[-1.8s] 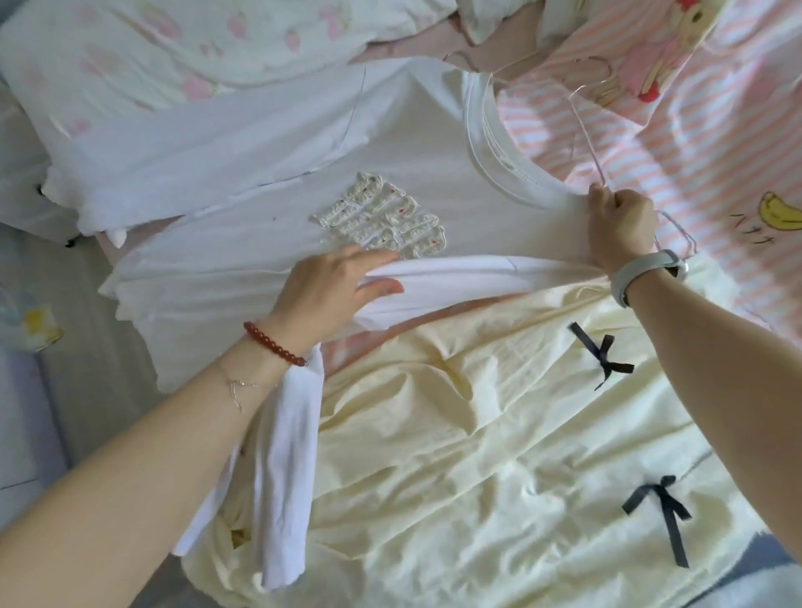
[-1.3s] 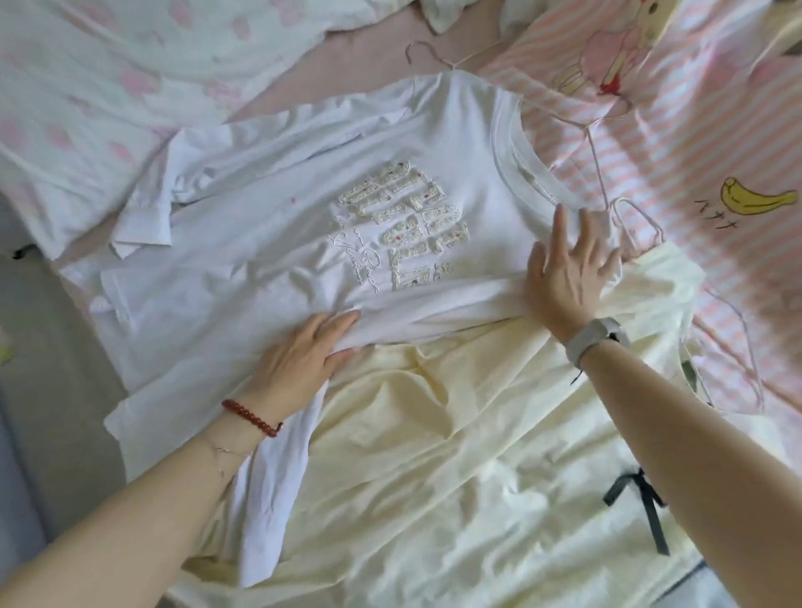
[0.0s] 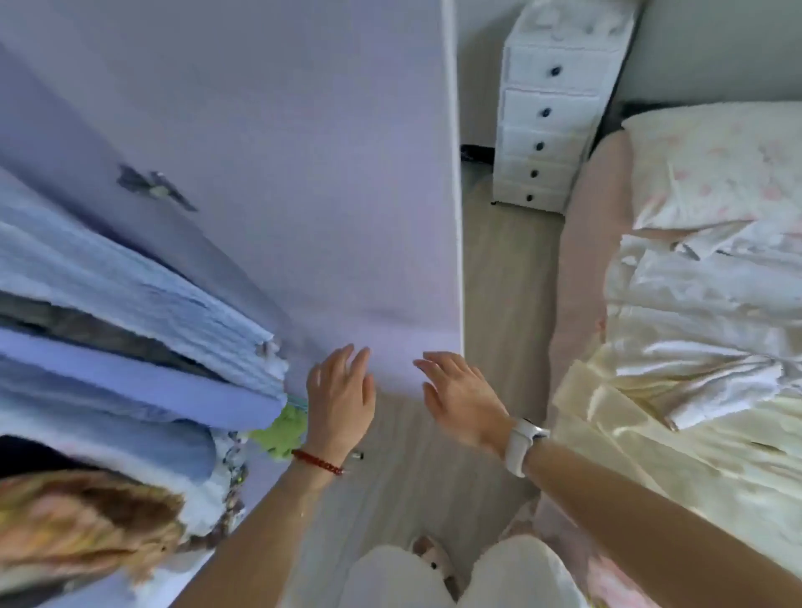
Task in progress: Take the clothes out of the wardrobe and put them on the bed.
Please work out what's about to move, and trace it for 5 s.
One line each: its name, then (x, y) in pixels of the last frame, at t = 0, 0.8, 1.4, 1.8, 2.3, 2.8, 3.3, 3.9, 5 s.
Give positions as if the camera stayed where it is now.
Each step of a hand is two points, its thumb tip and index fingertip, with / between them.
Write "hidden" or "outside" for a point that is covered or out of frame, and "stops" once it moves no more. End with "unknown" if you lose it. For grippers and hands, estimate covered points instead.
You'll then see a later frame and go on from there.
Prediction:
blue gingham dress on hanger: (138, 288) (138, 288) (117, 266) (226, 319) (424, 427) (650, 465) outside outside outside
left hand: (365, 381)/(365, 357) outside outside outside (389, 354)/(378, 354) outside outside outside (470, 415)/(476, 390)
right hand: (423, 379)/(413, 352) outside outside (139, 279)/(159, 283) (448, 400)/(463, 387) outside outside outside (550, 406)/(545, 394)

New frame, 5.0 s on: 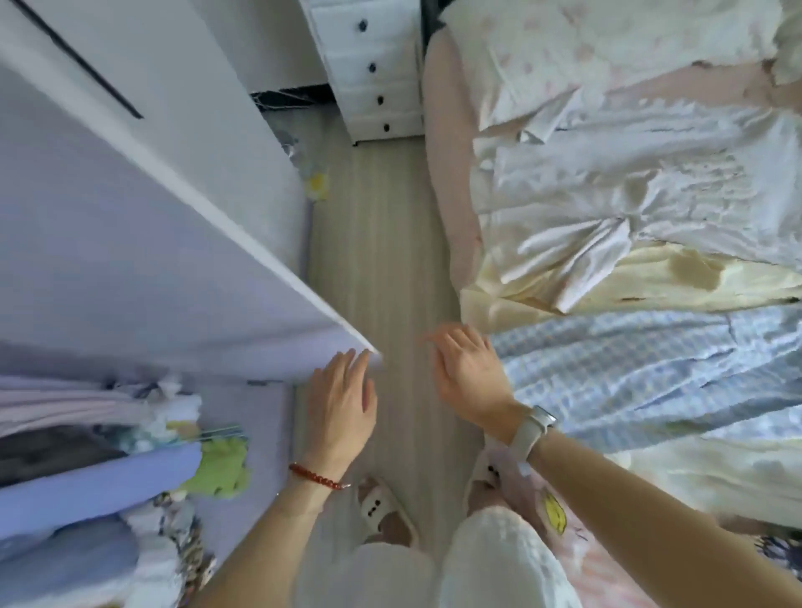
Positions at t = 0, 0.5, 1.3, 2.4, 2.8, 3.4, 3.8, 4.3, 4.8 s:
pink printed T-shirt on hanger: (69, 407) (69, 407) outside (404, 390) (470, 353) (522, 164) (589, 177) (605, 221) (606, 214)
left hand: (366, 391)/(365, 363) outside outside (252, 386)/(272, 374) (514, 201)/(529, 202) outside (712, 102)/(720, 70) (714, 212)/(719, 186) (701, 216)/(703, 199)
right hand: (435, 352)/(429, 340) outside outside (464, 351)/(463, 348) (673, 296)/(670, 314) outside/(767, 53) outside outside outside

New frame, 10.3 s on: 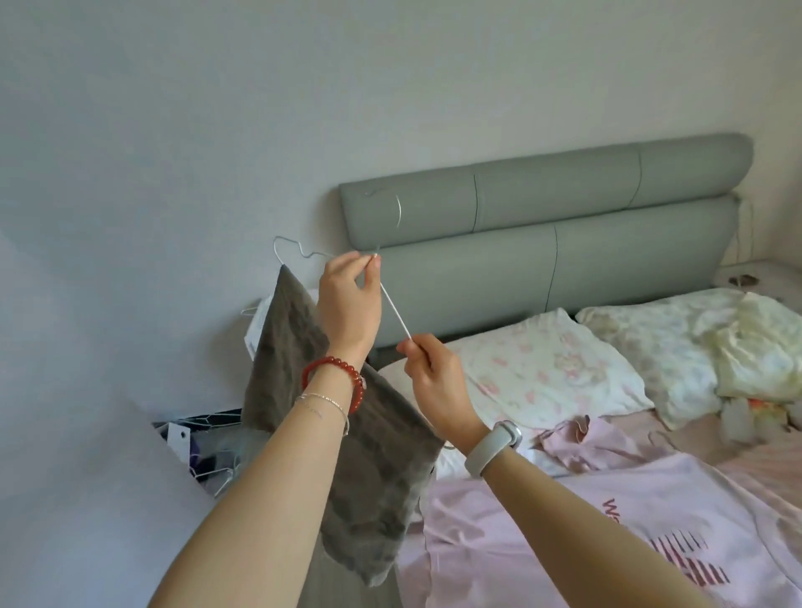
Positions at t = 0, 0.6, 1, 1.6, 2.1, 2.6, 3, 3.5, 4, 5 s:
camouflage trousers on hanger: (351, 432) (484, 388) (475, 400) stops
left hand: (370, 256)/(373, 257) (477, 393)/(470, 373) (479, 452)/(478, 431) (440, 499)/(437, 480) outside unknown
right hand: (411, 343)/(401, 358) (586, 351)/(576, 357) (595, 402)/(597, 393) (516, 494)/(509, 477) outside unknown

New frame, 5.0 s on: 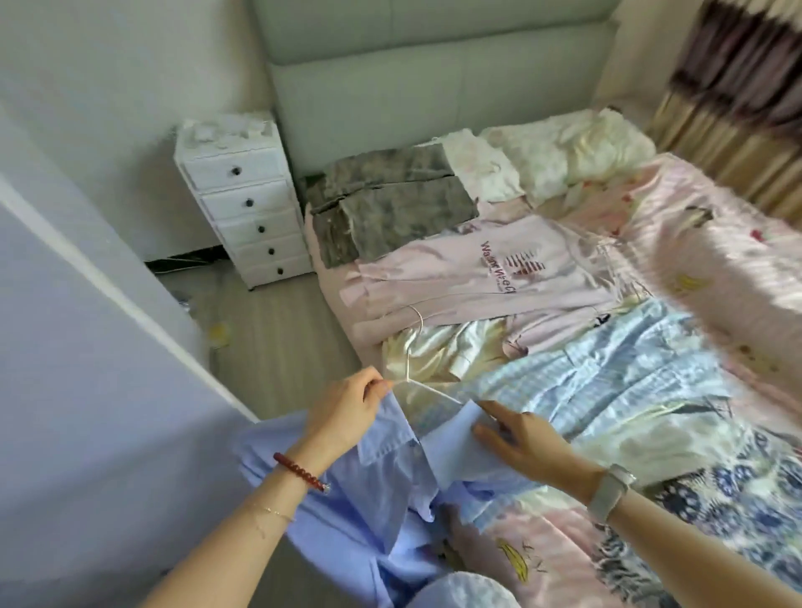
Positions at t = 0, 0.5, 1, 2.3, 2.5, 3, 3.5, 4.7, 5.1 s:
periwinkle button-up shirt on hanger: (376, 495) (421, 325) (466, 262) (482, 276) stops
left hand: (382, 378)/(381, 396) (420, 193)/(404, 172) (486, 210)/(478, 189) (484, 279)/(482, 258) (459, 285)/(453, 264) (339, 422)/(329, 400) outside unknown
right hand: (474, 424)/(467, 405) (477, 251)/(495, 262) (563, 196)/(567, 205) (563, 258)/(571, 246) (527, 262)/(532, 248) (380, 401)/(376, 391) outside unknown

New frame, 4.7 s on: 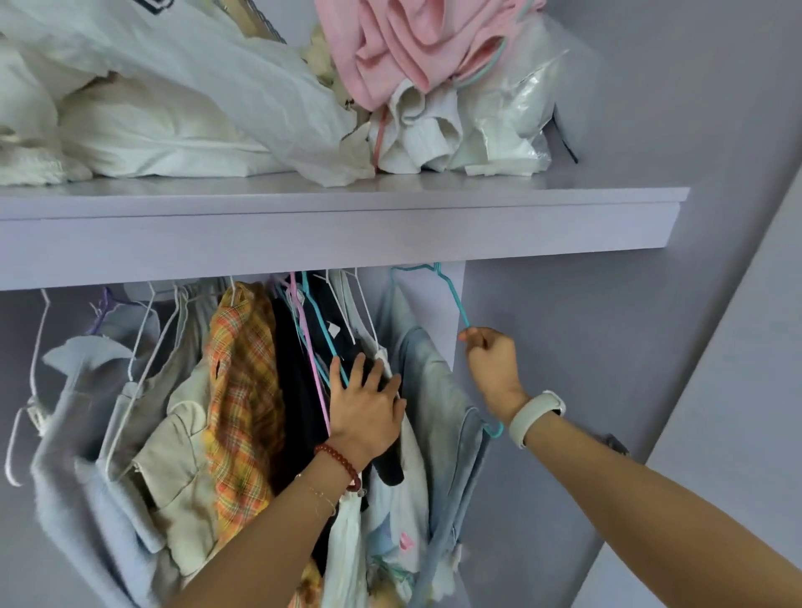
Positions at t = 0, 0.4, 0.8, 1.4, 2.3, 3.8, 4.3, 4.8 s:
light blue jeans on teal hanger: (439, 420) (492, 508) outside hidden hidden hidden hidden hidden
left hand: (403, 393)/(398, 365) (422, 392)/(416, 349) outside unknown
right hand: (478, 336)/(457, 334) (564, 444)/(553, 465) outside unknown

